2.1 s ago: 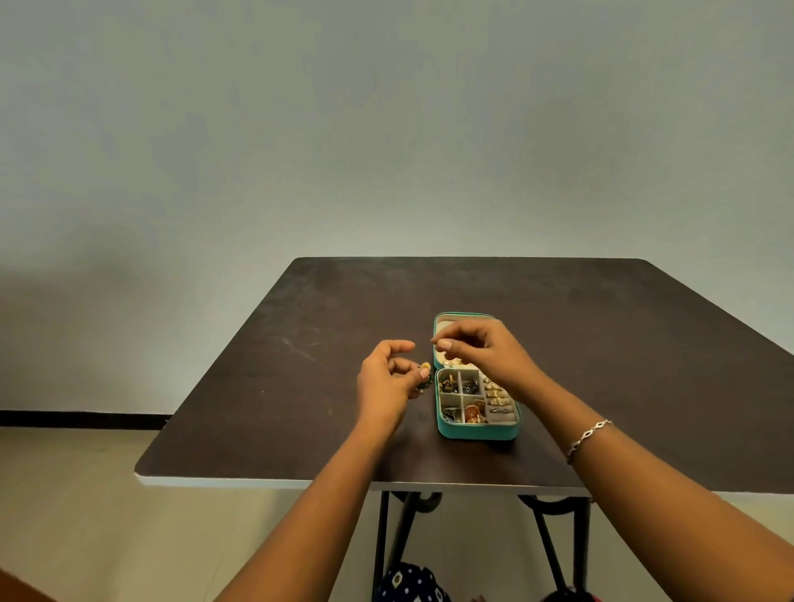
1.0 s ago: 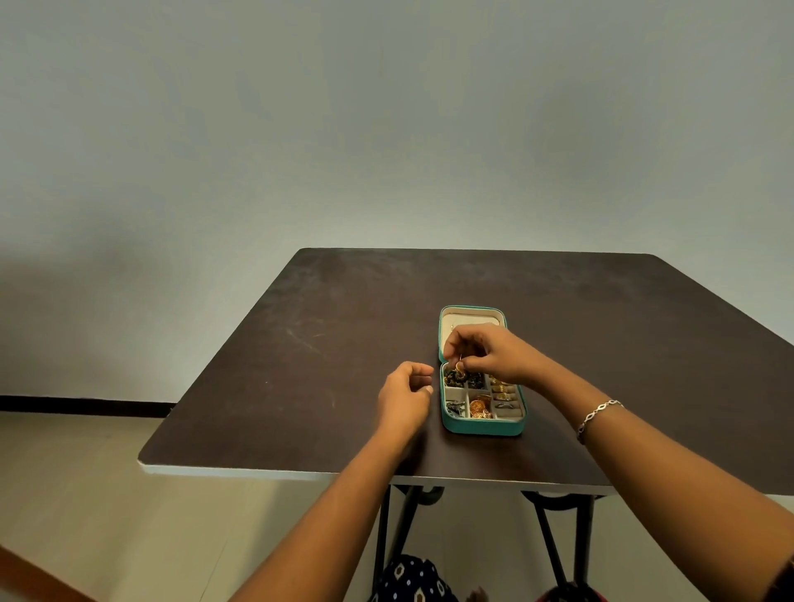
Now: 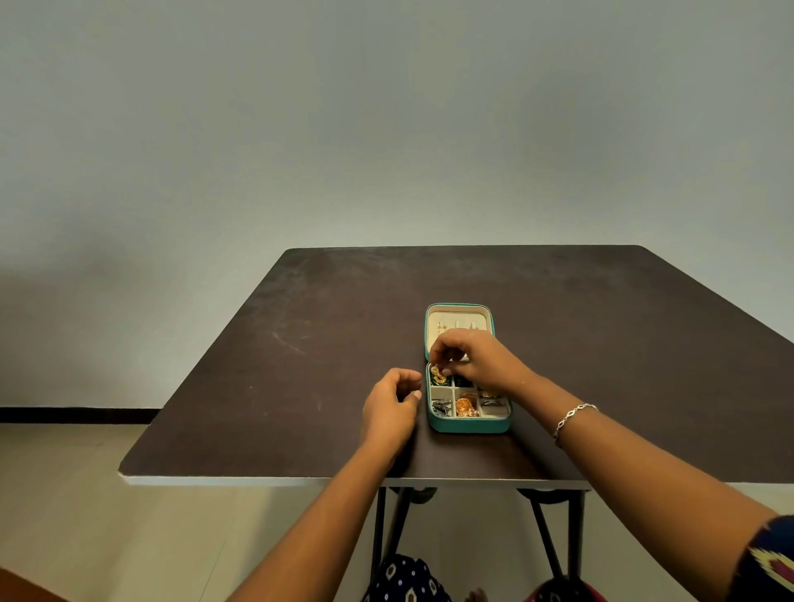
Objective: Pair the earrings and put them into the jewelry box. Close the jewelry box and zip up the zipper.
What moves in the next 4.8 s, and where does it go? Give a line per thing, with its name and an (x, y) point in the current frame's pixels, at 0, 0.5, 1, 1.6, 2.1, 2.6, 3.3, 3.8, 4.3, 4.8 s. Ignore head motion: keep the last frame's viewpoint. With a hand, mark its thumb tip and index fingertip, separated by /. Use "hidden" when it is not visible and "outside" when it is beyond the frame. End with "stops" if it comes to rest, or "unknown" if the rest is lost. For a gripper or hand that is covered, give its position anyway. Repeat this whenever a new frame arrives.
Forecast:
left hand: (417, 389)/(422, 374) (425, 386)/(430, 376) (426, 386)/(427, 372) (448, 354)/(445, 350) (443, 330)/(434, 335) (449, 351)/(422, 327) (415, 328)/(434, 348) (440, 357)/(443, 345) (432, 337)/(447, 341) (430, 337)/(445, 339)
right hand: (447, 368)/(434, 359) (527, 374)/(498, 364) (506, 426)/(490, 371) (494, 410)/(489, 351) (510, 338)/(500, 326) (541, 328)/(499, 330) (562, 334)/(497, 352) (498, 382)/(494, 367) (470, 444)/(503, 349) (479, 426)/(484, 354)

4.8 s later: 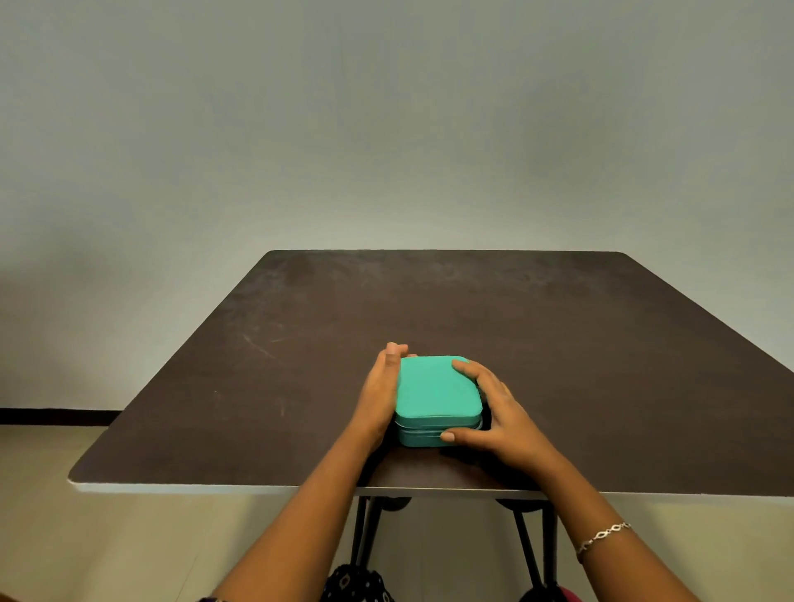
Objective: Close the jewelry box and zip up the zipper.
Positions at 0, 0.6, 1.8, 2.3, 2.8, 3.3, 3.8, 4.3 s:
left hand: (395, 342)/(412, 344) (391, 373)/(409, 369) (381, 370)/(388, 365) (373, 405)/(383, 403) (376, 407)/(385, 406) (375, 407)/(385, 407) (386, 439)/(394, 446) (417, 460)/(418, 461)
right hand: (440, 434)/(449, 360) (440, 433)/(454, 361) (441, 433)/(452, 367) (442, 432)/(452, 366) (445, 429)/(451, 370) (458, 449)/(449, 369) stops

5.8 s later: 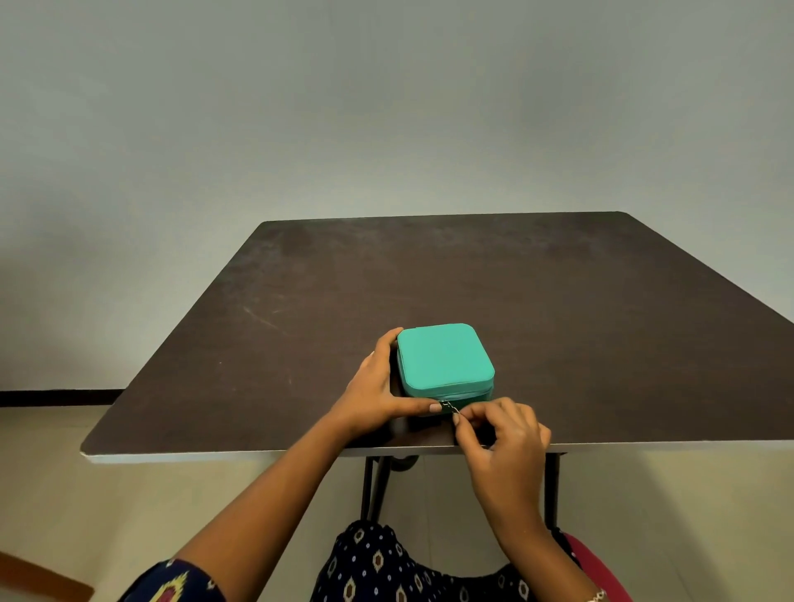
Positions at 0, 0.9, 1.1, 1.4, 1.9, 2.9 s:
teal zippered jewelry box: (445, 366) (446, 369) (446, 369) (447, 370) (446, 369) (465, 356)
left hand: (444, 405)/(411, 327) (441, 405)/(413, 327) (441, 404)/(417, 327) (440, 403)/(419, 326) (439, 402)/(415, 324) (461, 357)/(435, 321)
right hand: (459, 413)/(460, 423) (511, 378)/(509, 385) (506, 358)/(504, 365) (498, 339)/(497, 347) (479, 328)/(481, 334) (514, 344)/(486, 343)

